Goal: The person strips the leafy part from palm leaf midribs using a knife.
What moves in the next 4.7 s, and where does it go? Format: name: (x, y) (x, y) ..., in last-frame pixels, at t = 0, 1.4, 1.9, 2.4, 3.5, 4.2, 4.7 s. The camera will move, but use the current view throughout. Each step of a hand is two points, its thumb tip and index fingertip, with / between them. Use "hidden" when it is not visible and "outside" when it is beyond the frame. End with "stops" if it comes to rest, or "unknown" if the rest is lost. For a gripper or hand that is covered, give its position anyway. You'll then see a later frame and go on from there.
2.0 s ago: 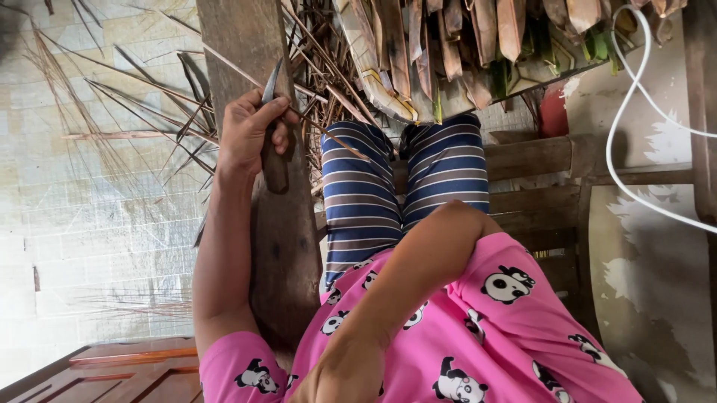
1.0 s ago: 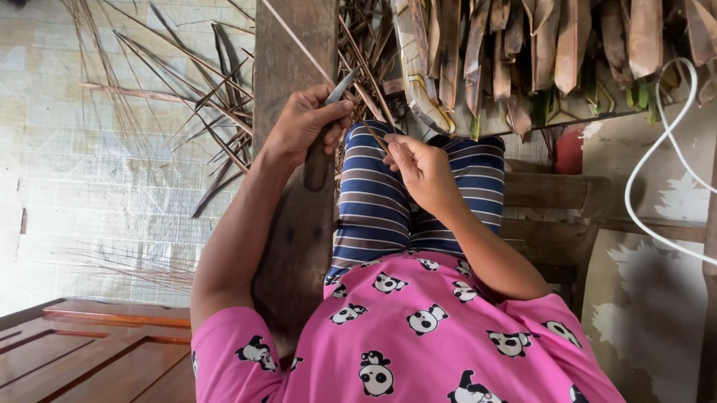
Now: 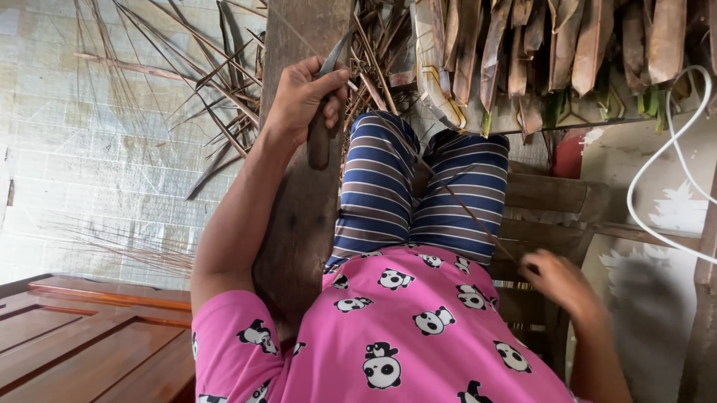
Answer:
small knife with dark wooden handle: (322, 101) (315, 99) (313, 96) (309, 100) (274, 108) (288, 111) (293, 116)
thin palm leaf midrib: (412, 154) (444, 188) (442, 192) (439, 185) (309, 99) (307, 89) (311, 81)
left hand: (344, 74)/(341, 76) (334, 60)/(341, 64) (329, 65)/(333, 71) (321, 75)/(325, 77) (280, 80)/(284, 84) (294, 82)/(313, 81) (297, 85)/(304, 72)

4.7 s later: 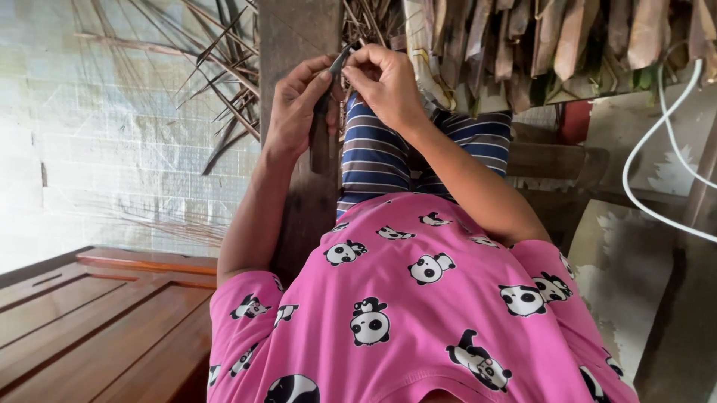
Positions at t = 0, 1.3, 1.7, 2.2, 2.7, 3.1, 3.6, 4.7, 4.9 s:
small knife with dark wooden handle: (322, 107) (323, 110) (324, 113) (324, 116) (323, 118) (319, 121) (310, 116) (167, 58) (110, 63)
thin palm leaf midrib: (341, 69) (339, 74) (341, 78) (339, 81) (341, 84) (339, 86) (336, 87) (340, 106) (355, 90)
left hand: (326, 75)/(333, 60) (326, 80)/(334, 69) (328, 82)/(334, 78) (330, 85)/(335, 83) (331, 89)/(336, 86) (328, 90)/(334, 90) (318, 84)/(322, 81) (147, 6)/(151, 4) outside/(80, 3)
right hand: (344, 73)/(343, 75) (346, 75)/(348, 76) (345, 83)/(344, 86) (347, 88)/(346, 90) (350, 90)/(350, 91) (347, 94)/(349, 97) (348, 99)/(347, 98) (359, 111)/(357, 113) (364, 98)/(364, 99)

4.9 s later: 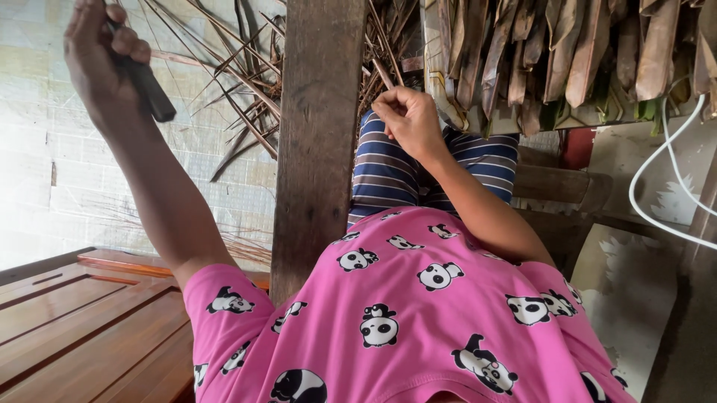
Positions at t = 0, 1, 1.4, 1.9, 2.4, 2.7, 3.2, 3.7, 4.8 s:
small knife with dark wooden handle: (132, 65) (330, 131) (328, 133) (290, 114) (218, 79) (177, 65) (260, 113) (335, 131) (176, 73)
thin palm leaf midrib: (364, 102) (349, 98) (346, 102) (340, 106) (346, 102) (350, 103) (357, 89) (357, 101) (355, 110)
left hand: outside/(109, 8) (334, 104)/(343, 92) (332, 103)/(337, 95) (290, 80)/(298, 74) (208, 28)/(213, 27) (149, 6)/(155, 6) (257, 66)/(259, 39) (344, 103)/(349, 93) (157, 16)/(160, 15)
right hand: (373, 110)/(373, 110) (357, 99)/(359, 99) (354, 98)/(354, 102) (354, 109)/(357, 111) (362, 111)/(367, 115) (368, 112)/(373, 114) (370, 96)/(372, 98) (363, 104)/(366, 103) (372, 114)/(373, 115)

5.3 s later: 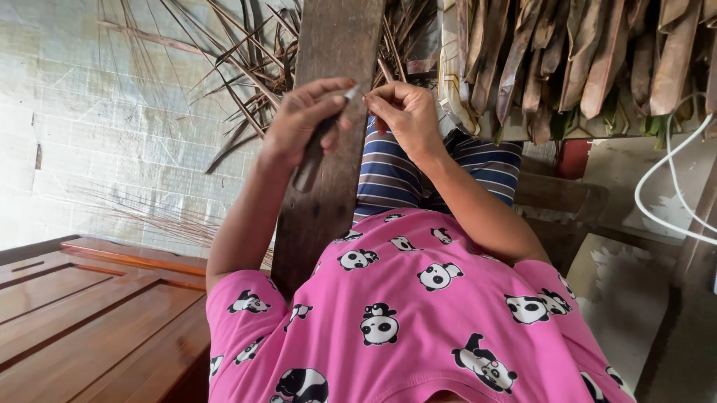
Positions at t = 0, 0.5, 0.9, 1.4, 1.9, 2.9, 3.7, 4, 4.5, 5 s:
small knife with dark wooden handle: (325, 132) (334, 130) (301, 115) (211, 69) (237, 105) (308, 126) (167, 54) (239, 101) (332, 135) (297, 110)
thin palm leaf midrib: (358, 95) (360, 101) (354, 104) (358, 110) (357, 97) (350, 107) (361, 111) (361, 87) (357, 93) (355, 105)
left hand: (340, 97)/(351, 83) (346, 103)/(351, 95) (314, 75)/(322, 75) (207, 8)/(212, 6) (223, 45)/(234, 27) (318, 89)/(325, 79) outside (230, 43)/(239, 37) (346, 109)/(352, 97) (308, 73)/(316, 65)
right hand: (367, 103)/(365, 105) (366, 106)/(368, 108) (367, 110)/(367, 113) (374, 115)/(374, 119) (370, 107)/(367, 108) (361, 108)/(364, 112) (376, 115)/(375, 119) (376, 105)/(374, 107) (366, 106)/(368, 108) (369, 113)/(368, 113)

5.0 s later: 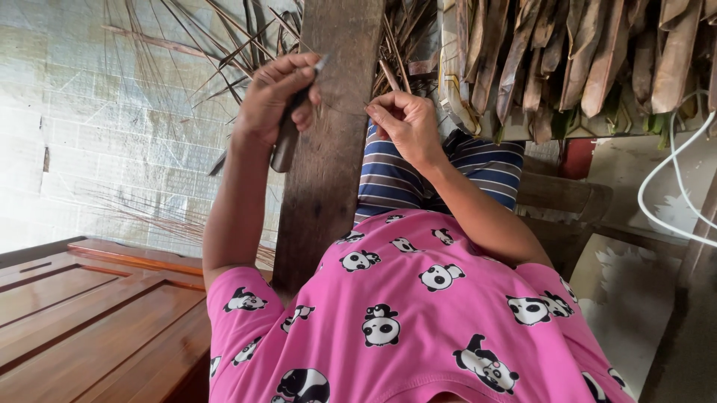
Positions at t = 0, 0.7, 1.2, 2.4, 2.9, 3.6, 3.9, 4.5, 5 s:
small knife with dark wooden handle: (297, 110) (149, 58) (302, 126) (177, 67) (194, 83) hidden hidden (250, 91) (323, 117)
thin palm leaf midrib: (355, 104) (403, 150) (343, 79) (342, 104) (353, 82) (356, 76) (361, 59) (367, 46) (354, 57)
left hand: (308, 73)/(316, 65) outside (311, 98)/(325, 72) outside (196, 15)/(206, 24) (211, 59)/(219, 55) (214, 30)/(215, 73) (248, 58)/(258, 40) (327, 82)/(340, 56)
right hand: (369, 112)/(368, 113) (378, 111)/(377, 114) (350, 88)/(343, 92) (356, 109)/(352, 117) (367, 94)/(361, 103) (369, 92)/(365, 100) (374, 84)/(368, 90) (378, 66)/(370, 72) (365, 73)/(359, 79)

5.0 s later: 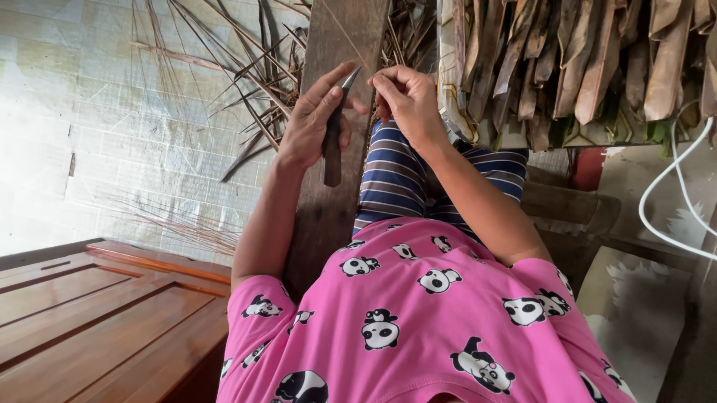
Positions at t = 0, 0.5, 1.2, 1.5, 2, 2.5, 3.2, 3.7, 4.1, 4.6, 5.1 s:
small knife with dark wooden handle: (334, 123) (336, 128) (307, 109) (321, 116) (336, 126) (358, 141) (357, 142) (330, 130) (310, 116) (300, 123) (362, 141)
thin palm leaf midrib: (364, 65) (351, 92) (359, 108) (368, 109) (368, 103) (374, 97) (373, 100) (368, 106) (360, 120) (374, 103) (378, 101)
left hand: (338, 89)/(350, 64) (338, 95)/(349, 82) (300, 81)/(310, 72) (319, 89)/(325, 75) (339, 96)/(347, 84) (367, 115)/(375, 100) (368, 111)/(371, 102) (337, 97)/(341, 91) (308, 83)/(315, 73) (286, 75)/(290, 52) (370, 112)/(375, 95)
right hand: (374, 80)/(369, 86) (358, 98)/(353, 105) (386, 133)/(383, 124) (390, 126)/(389, 120) (386, 124)/(383, 117) (384, 111)/(384, 111) (382, 111)/(382, 110) (384, 121)/(383, 121) (384, 133)/(384, 132) (390, 120)/(390, 117) (387, 106)/(387, 106)

